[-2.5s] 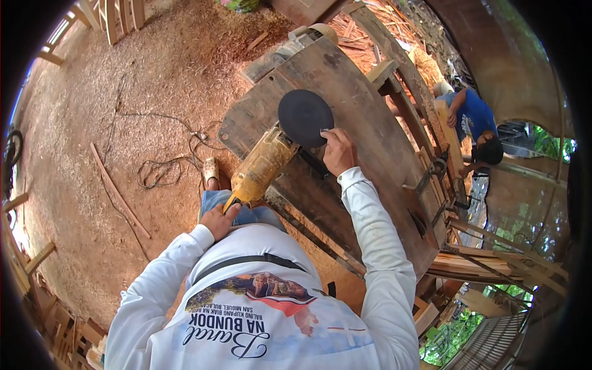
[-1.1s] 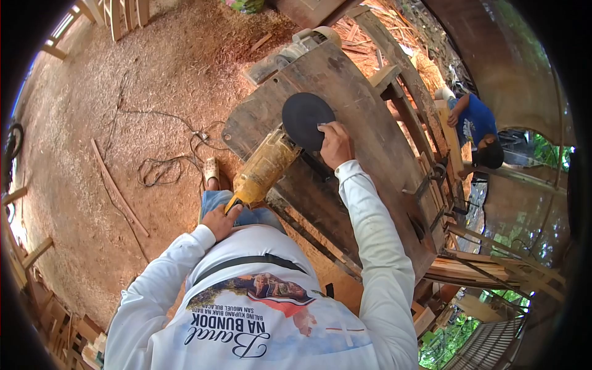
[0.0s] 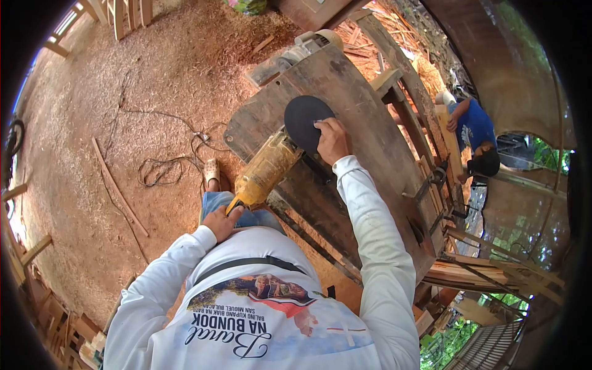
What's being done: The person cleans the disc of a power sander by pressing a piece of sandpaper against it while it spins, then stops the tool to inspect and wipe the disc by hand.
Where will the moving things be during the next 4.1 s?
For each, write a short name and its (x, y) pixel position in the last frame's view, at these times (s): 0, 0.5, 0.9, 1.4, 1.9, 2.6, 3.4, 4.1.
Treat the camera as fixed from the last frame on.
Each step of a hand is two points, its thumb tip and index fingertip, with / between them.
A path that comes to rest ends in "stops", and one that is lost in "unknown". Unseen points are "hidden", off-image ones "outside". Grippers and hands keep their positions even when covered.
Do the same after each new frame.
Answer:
small piece of reddish sandpaper: (319, 123) (319, 121) (322, 123) (331, 131) (359, 134) (321, 117) stops
left hand: (238, 218)/(242, 209) (238, 217)/(242, 209) (238, 218)/(242, 209) (237, 218)/(242, 208) (239, 212)/(241, 207) (240, 207)/(232, 213) stops
right hand: (325, 132)/(318, 125) (324, 129)/(317, 124) (327, 130)/(320, 125) (338, 139)/(330, 133) (362, 142)/(358, 132) (325, 126)/(318, 120) (326, 134)/(320, 128) (324, 132)/(317, 125)

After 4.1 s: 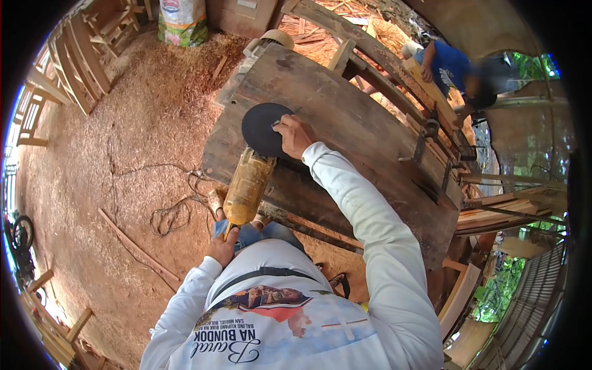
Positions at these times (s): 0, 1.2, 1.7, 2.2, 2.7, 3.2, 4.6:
small piece of reddish sandpaper: (277, 124) (295, 129) (345, 161) (337, 184) (328, 151) (285, 127) hidden
left hand: (236, 229)/(232, 238) (232, 231)/(232, 232) (237, 233)/(234, 237) (236, 240)/(231, 230) (237, 246)/(235, 228) (234, 237)/(234, 231) (236, 233)/(232, 236)
right hand: (284, 133)/(276, 130) (302, 137)/(295, 132) (352, 165)/(355, 158) (341, 187)/(342, 182) (331, 160)/(331, 152) (290, 136)/(283, 131) (307, 165)/(303, 131)

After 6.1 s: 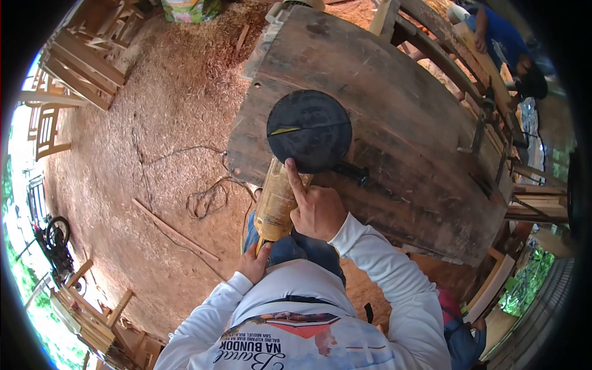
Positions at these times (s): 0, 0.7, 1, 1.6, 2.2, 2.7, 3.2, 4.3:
yellow power sander with black disc: (290, 176) (289, 176) (288, 176) (293, 176) (293, 176) (293, 176) (293, 175) (293, 163)
left hand: (268, 244)/(265, 254) (267, 245)/(263, 253) (267, 245)/(263, 253) (267, 246)/(263, 252) (267, 244)/(262, 254) (267, 244)/(262, 253) (268, 244)/(263, 254) (288, 241)/(285, 228)
right hand: (298, 209)/(294, 157) (295, 205)/(293, 154) (295, 204)/(292, 153) (312, 134)/(305, 123) (302, 131)/(301, 122) (291, 124)/(294, 124) (306, 109)/(303, 109) (268, 255)/(267, 239)

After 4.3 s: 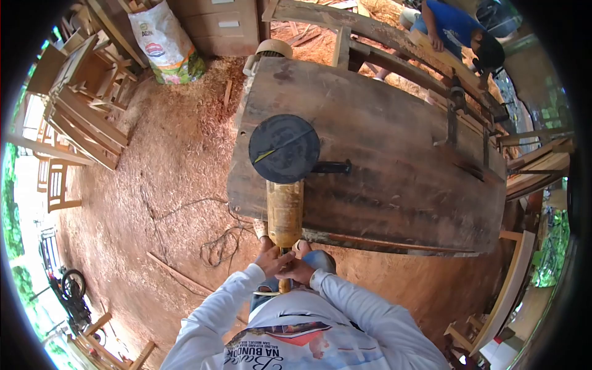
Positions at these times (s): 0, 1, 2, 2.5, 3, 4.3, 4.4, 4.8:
left hand: (291, 260)/(288, 251) (275, 149)/(274, 146) (273, 144)/(274, 145) (273, 143)/(276, 143) (273, 142)/(276, 143) (276, 149)/(280, 147) (272, 146)/(276, 144) (280, 149)/(283, 144)
right hand: (276, 276)/(274, 263) (258, 270)/(265, 262) stops

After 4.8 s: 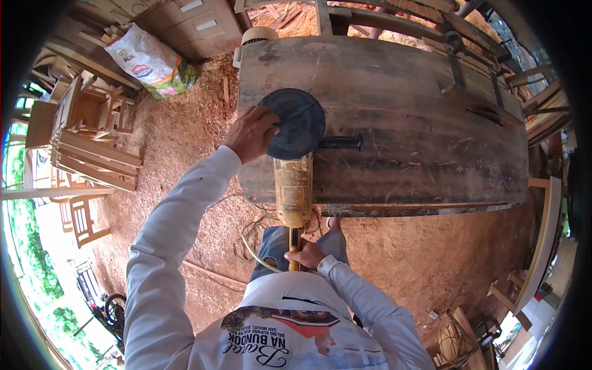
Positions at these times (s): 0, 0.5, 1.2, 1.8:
left hand: (274, 126)/(275, 120) (264, 125)/(267, 125) (258, 124)/(257, 122) (236, 192)/(231, 187)

